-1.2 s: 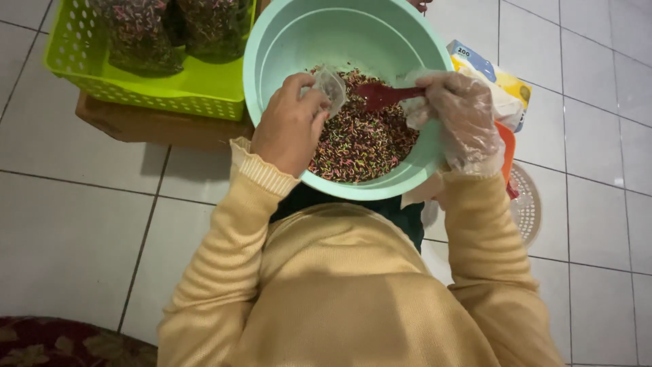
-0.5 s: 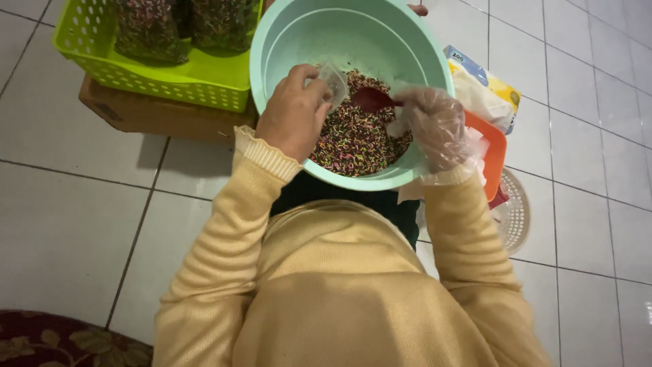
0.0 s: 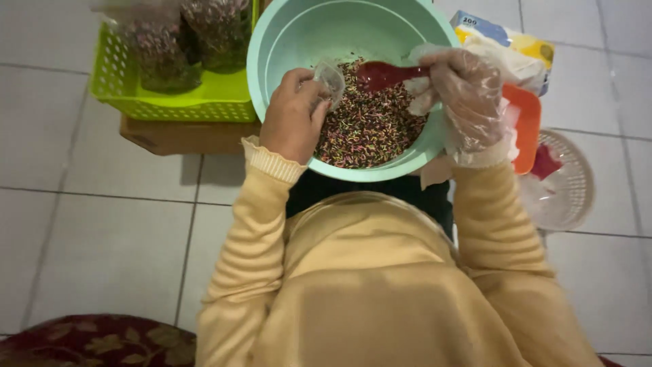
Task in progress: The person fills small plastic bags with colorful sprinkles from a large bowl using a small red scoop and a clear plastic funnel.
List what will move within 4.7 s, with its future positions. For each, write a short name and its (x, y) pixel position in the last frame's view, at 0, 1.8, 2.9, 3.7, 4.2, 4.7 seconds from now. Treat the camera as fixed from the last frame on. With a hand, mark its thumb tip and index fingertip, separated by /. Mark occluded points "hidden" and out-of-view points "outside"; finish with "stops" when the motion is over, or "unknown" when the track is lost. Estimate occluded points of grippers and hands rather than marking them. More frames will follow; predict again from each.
small red scoop: (387, 74) (419, 51) (400, 51) (407, 60) (387, 53) (384, 85)
left hand: (325, 103)/(322, 92) (317, 93)/(318, 84) (316, 93)/(316, 86) (318, 96)/(317, 88) stops
right hand: (443, 72)/(428, 62) (432, 67)/(432, 57) (423, 76)/(417, 53) (438, 50)/(428, 47) (398, 63)/(383, 64) (406, 79)/(388, 76)

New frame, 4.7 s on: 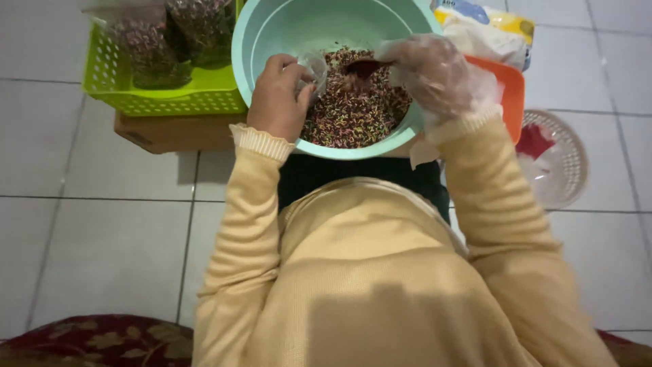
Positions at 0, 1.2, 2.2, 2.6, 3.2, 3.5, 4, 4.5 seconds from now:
small red scoop: (367, 67) (344, 53) (367, 64) (353, 45) (365, 63) (347, 37) (367, 65) (373, 31)
left hand: (310, 87)/(308, 78) (317, 93)/(312, 77) (309, 87)/(311, 83) (308, 84)/(311, 77) (306, 84)/(312, 70) (302, 86)/(311, 76) (299, 82)/(308, 79) (299, 80)/(310, 76)
right hand: (387, 59)/(370, 58) (393, 50)/(379, 48) (413, 54)/(398, 53) (399, 44)/(380, 46) (411, 53)/(393, 51) (392, 41)/(378, 39) (396, 72)/(390, 57) (407, 40)/(406, 24)

